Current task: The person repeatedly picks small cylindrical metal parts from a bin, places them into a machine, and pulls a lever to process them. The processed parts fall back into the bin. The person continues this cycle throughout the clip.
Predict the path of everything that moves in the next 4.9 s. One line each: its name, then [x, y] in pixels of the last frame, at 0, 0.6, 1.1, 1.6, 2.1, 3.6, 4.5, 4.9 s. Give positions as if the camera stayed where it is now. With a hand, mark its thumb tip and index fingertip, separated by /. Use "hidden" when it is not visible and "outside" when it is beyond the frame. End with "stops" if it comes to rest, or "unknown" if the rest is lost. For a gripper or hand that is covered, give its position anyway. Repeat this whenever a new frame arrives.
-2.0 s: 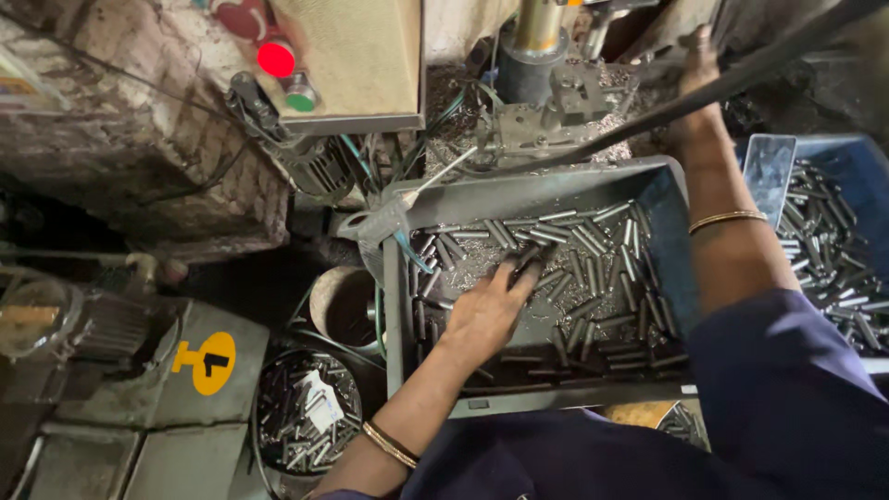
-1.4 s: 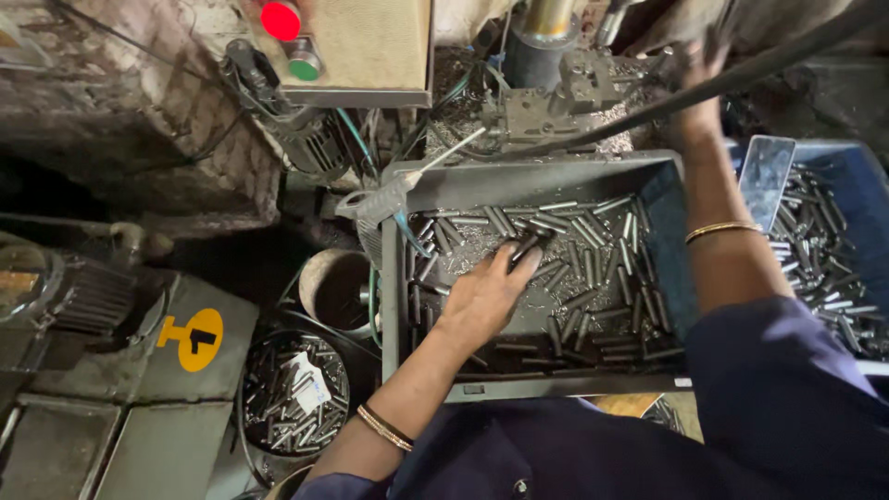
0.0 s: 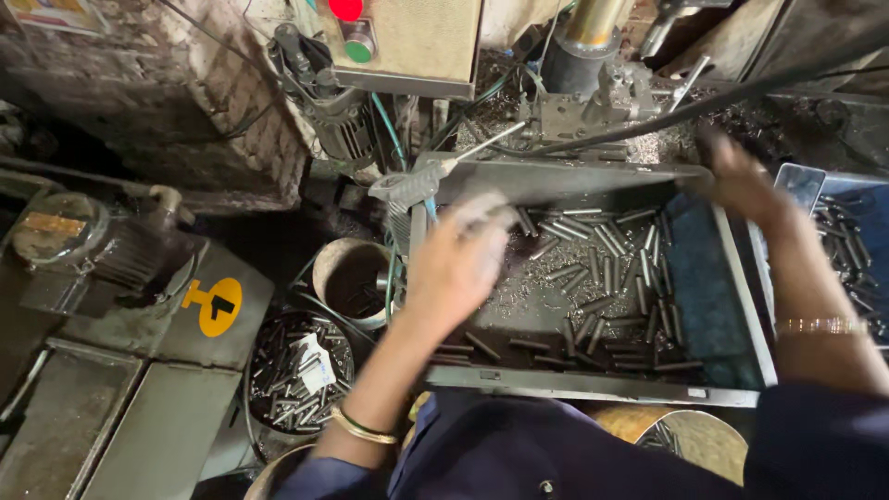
left hand: [495, 236]/[503, 217] [402, 105]/[395, 103] [433, 168]/[432, 151] [468, 283]/[466, 265] [461, 314]/[460, 291] [474, 322]/[477, 321] [477, 331]/[485, 323] [480, 327]/[485, 326]
right hand: [681, 170]/[710, 123] [671, 215]/[699, 162] [666, 210]/[691, 159] [660, 202]/[687, 160] [664, 200]/[689, 158] [686, 67]/[699, 48] [730, 69]/[714, 75] [691, 52]/[690, 48]

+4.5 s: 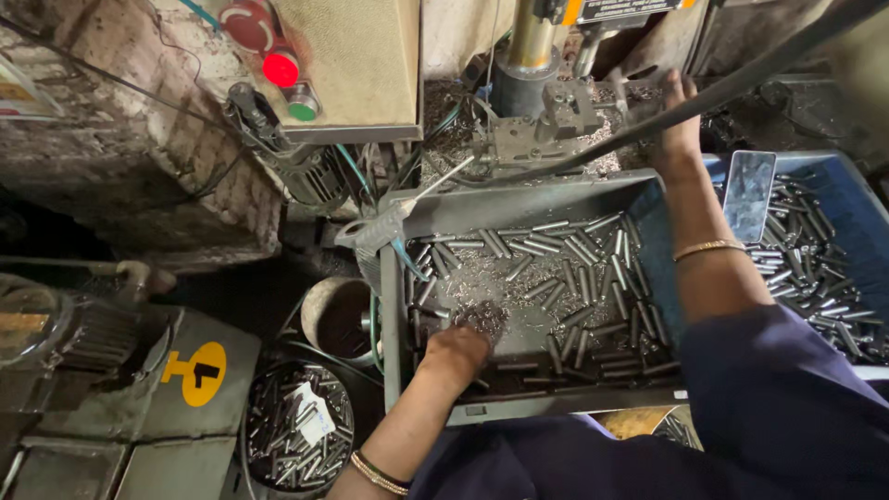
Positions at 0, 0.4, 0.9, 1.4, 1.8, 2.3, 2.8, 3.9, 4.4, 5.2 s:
right hand: [669, 71]/[656, 77] [629, 60]/[628, 56] [627, 90]/[633, 84] [825, 383]/[828, 384] [693, 301]/[685, 282] [547, 292]/[531, 276] [607, 137]/[617, 123] [601, 98]/[598, 90] [703, 52]/[660, 58] [765, 35]/[727, 25]

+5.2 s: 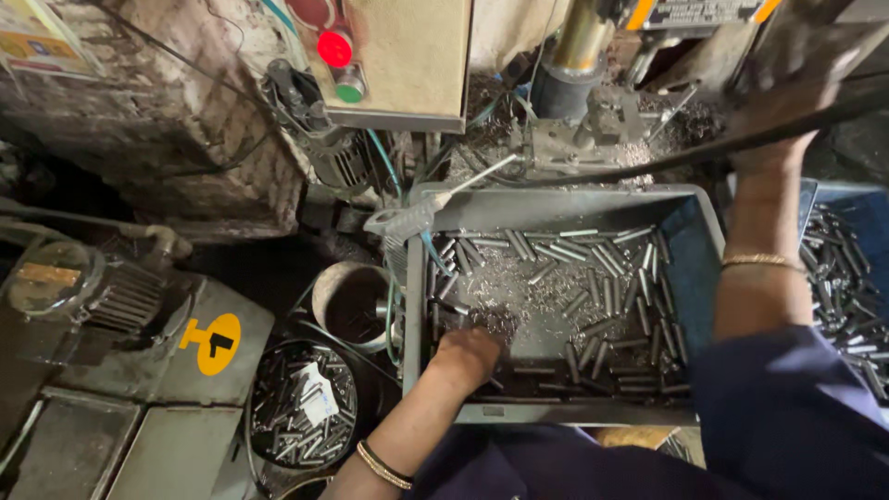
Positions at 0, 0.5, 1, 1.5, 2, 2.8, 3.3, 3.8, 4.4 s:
steel vise T-handle: [672, 111] [663, 92] [663, 121] stops
left hand: [480, 354]/[482, 353] [487, 364]/[489, 356] [504, 317]/[506, 302] [391, 141]/[389, 134] [407, 179]/[410, 166] [474, 358]/[476, 332] [469, 361]/[477, 336] [474, 364]/[477, 340] [485, 368]/[483, 338]
right hand: [824, 58]/[784, 43] [645, 88]/[685, 70] [660, 134]/[698, 89] [664, 227]/[702, 179] [661, 227]/[696, 177] [591, 255]/[616, 227] [603, 245]/[624, 227] [596, 266]/[599, 238] [560, 304]/[545, 283]

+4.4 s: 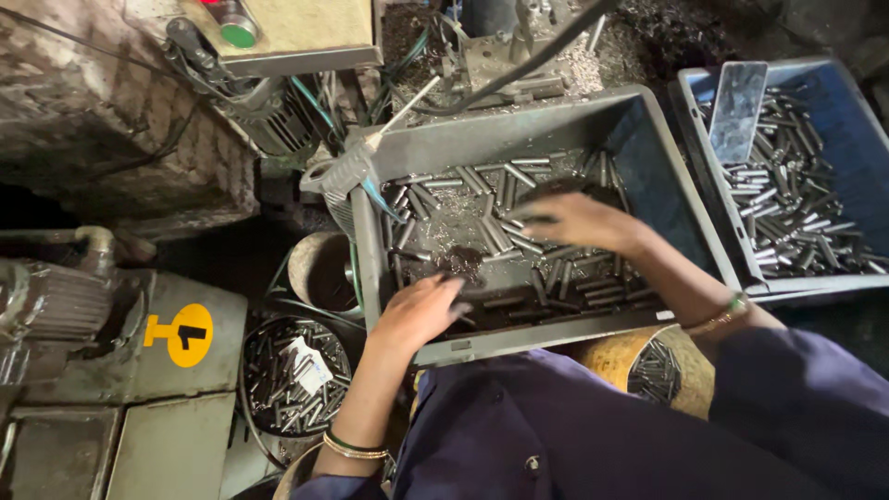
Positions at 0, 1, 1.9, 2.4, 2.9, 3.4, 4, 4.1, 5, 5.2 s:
steel vise T-handle: [596, 31] outside [614, 15] outside outside stops
small steel pin: hidden hidden [485, 222] [485, 218] [473, 209] [492, 221] [493, 226] [491, 225] [569, 22] hidden
left hand: [464, 309]/[458, 281] [502, 265]/[505, 240] [473, 258]/[490, 238] [473, 253]/[490, 234] [464, 246]/[483, 222] [487, 232]/[491, 212] [482, 238]/[489, 212] [481, 238]/[487, 208] [480, 257]/[499, 223] [461, 220]/[470, 198]
right hand: [526, 234]/[510, 215] [611, 28]/[614, 11] outside outside outside [809, 258]/[812, 255] [553, 240]/[545, 206] [505, 236]/[493, 207] [556, 17]/[561, 10] outside

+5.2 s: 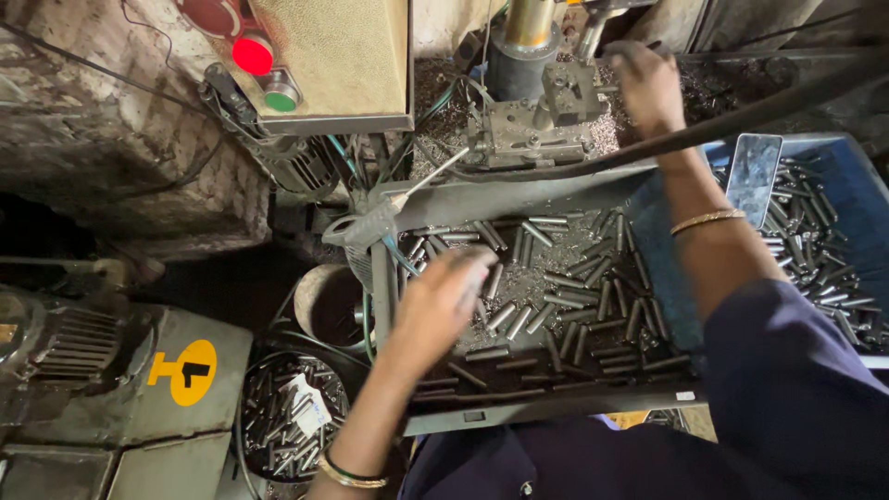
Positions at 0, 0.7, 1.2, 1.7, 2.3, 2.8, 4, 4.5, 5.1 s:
steel vise T-handle: [636, 92] [636, 92] [631, 86] [631, 89] [627, 89] [634, 77] [618, 78] [631, 98] [631, 98]
left hand: [477, 276]/[487, 255] [337, 152]/[327, 122] [342, 155]/[330, 131] [346, 162]/[338, 141] [350, 163]/[341, 148] [354, 164]/[343, 149] [344, 160]/[336, 148] [489, 276]/[487, 249] [481, 262]/[482, 257]
right hand: [616, 60]/[611, 58] [683, 28]/[666, 23] [681, 30]/[663, 27] [631, 95]/[631, 71] [641, 53]/[633, 72] [654, 49]/[636, 56] [609, 76]/[640, 30] [663, 244]/[684, 190] [650, 247]/[678, 191]

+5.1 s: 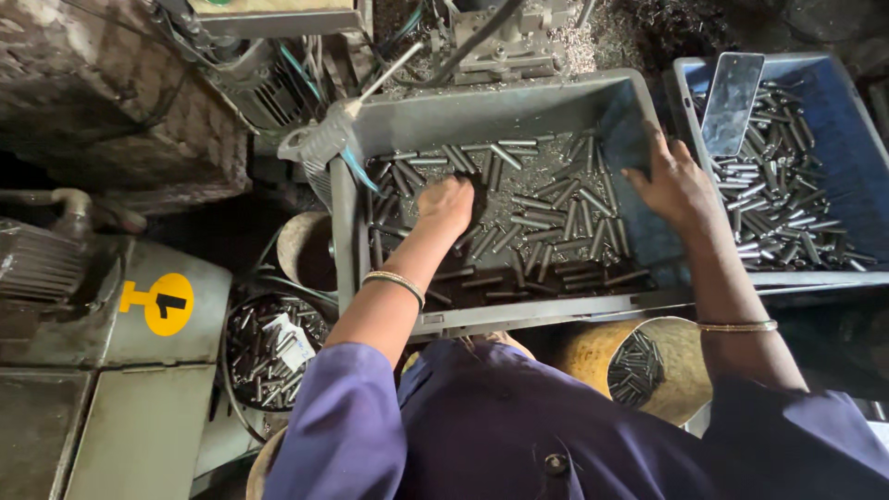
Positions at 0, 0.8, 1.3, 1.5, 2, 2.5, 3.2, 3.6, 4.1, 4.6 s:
steel vise T-handle: [586, 11] [586, 11] [586, 11] [586, 11] [586, 11] outside outside [609, 4] stops
small steel pin: hidden hidden [507, 223] [471, 213] [492, 241] hidden hidden hidden hidden hidden
left hand: [459, 199]/[460, 195] [485, 253]/[487, 224] [491, 235]/[486, 226] [484, 227]/[475, 217] [490, 254]/[508, 211] [480, 268]/[506, 235] [480, 261]/[499, 236] [483, 260]/[501, 240] [492, 255]/[507, 237] [495, 255]/[503, 243]
right hand: [625, 175]/[654, 116] [623, 174]/[651, 116] [624, 172]/[652, 116] [624, 171]/[647, 118] [516, 217]/[488, 187] outside outside outside outside outside

